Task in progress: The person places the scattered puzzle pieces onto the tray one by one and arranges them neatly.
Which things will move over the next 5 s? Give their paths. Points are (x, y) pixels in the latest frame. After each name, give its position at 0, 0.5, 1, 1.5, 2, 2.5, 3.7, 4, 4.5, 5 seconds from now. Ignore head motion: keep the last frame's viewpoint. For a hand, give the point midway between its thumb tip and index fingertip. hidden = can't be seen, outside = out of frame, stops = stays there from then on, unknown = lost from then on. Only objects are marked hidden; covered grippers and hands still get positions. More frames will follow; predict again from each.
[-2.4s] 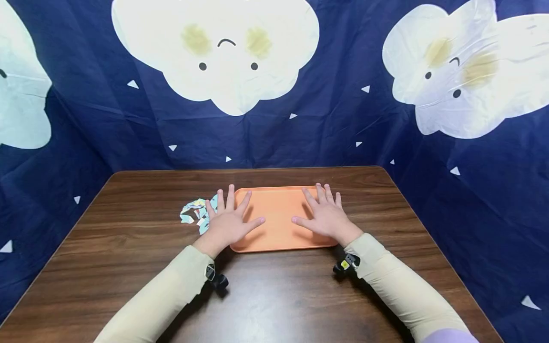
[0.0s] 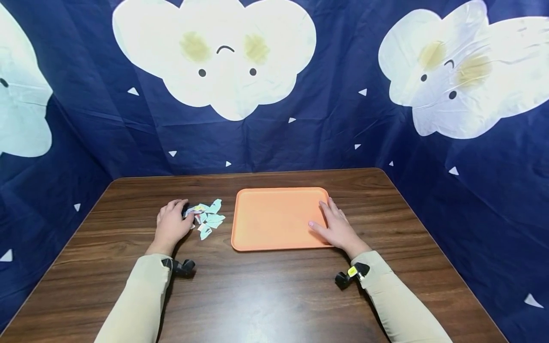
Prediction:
long blue and yellow puzzle piece: (197, 209) (196, 209) (199, 207) (214, 201) (230, 200) (244, 200) (255, 201) stops
left hand: (180, 208) (179, 210) (182, 208) (197, 202) (216, 200) (230, 199) (243, 201) (242, 201) (230, 196) (208, 200)

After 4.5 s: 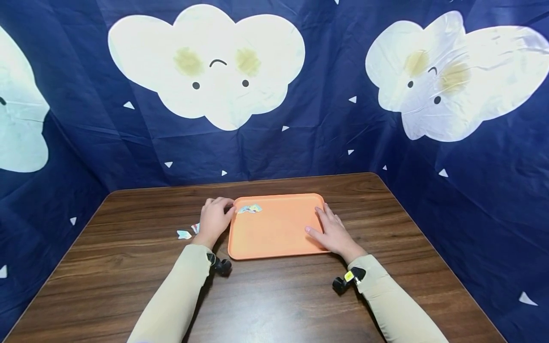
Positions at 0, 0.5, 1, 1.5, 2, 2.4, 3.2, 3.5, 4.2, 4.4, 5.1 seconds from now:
light blue puzzle piece with dark dot: (210, 216) (210, 216) (211, 215) (211, 215) (215, 213) (219, 210) (235, 203) (245, 201) (260, 202) (265, 203) (271, 205)
left hand: (226, 205) (204, 210) (203, 217) (202, 217) (206, 215) (208, 212) (226, 204) (236, 203) (253, 204) (257, 204) (264, 207)

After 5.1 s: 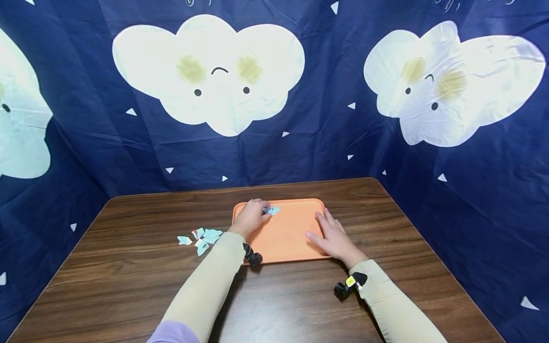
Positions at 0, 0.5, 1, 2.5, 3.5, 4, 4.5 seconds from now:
left hand: (264, 212) (264, 214) (264, 213) (205, 227) (203, 232) (205, 227) (211, 222)

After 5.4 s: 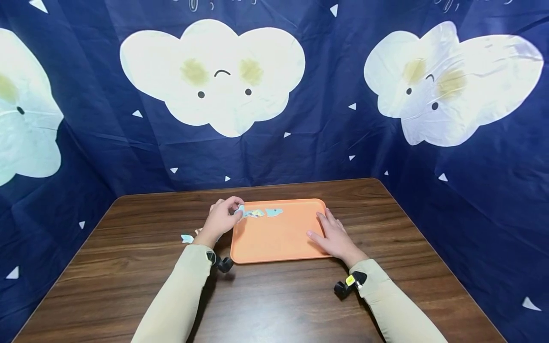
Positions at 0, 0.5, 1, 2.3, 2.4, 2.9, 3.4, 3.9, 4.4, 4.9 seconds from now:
plain light blue puzzle piece: (241, 210) (257, 210) (271, 207) (292, 212) stops
left hand: (235, 208) (250, 206) (264, 202) (279, 207) (280, 207) (285, 209) (288, 214) (287, 212) (270, 206) (237, 219)

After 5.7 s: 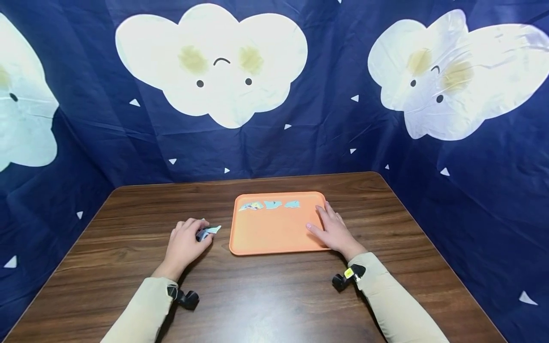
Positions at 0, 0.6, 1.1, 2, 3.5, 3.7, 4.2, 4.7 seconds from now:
blue puzzle piece with white patch: (202, 235) (202, 236) (211, 229) (245, 217) (300, 205) (303, 205) (307, 207) (308, 207)
left hand: (201, 231) (196, 233) (204, 228) (240, 214) (295, 203) (298, 204) (303, 205) (304, 207)

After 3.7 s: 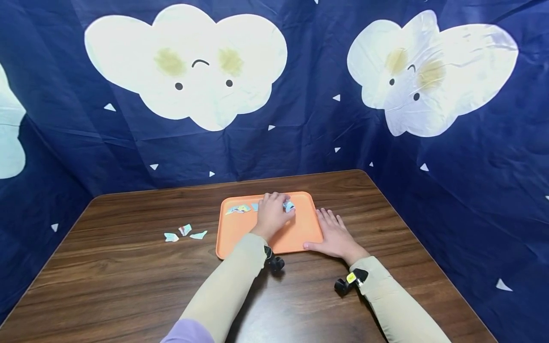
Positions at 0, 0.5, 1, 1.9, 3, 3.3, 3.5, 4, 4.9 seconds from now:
left hand: (285, 204) (289, 206) (291, 208) (287, 207) (201, 222) (180, 228) (168, 232) (160, 238) (157, 239)

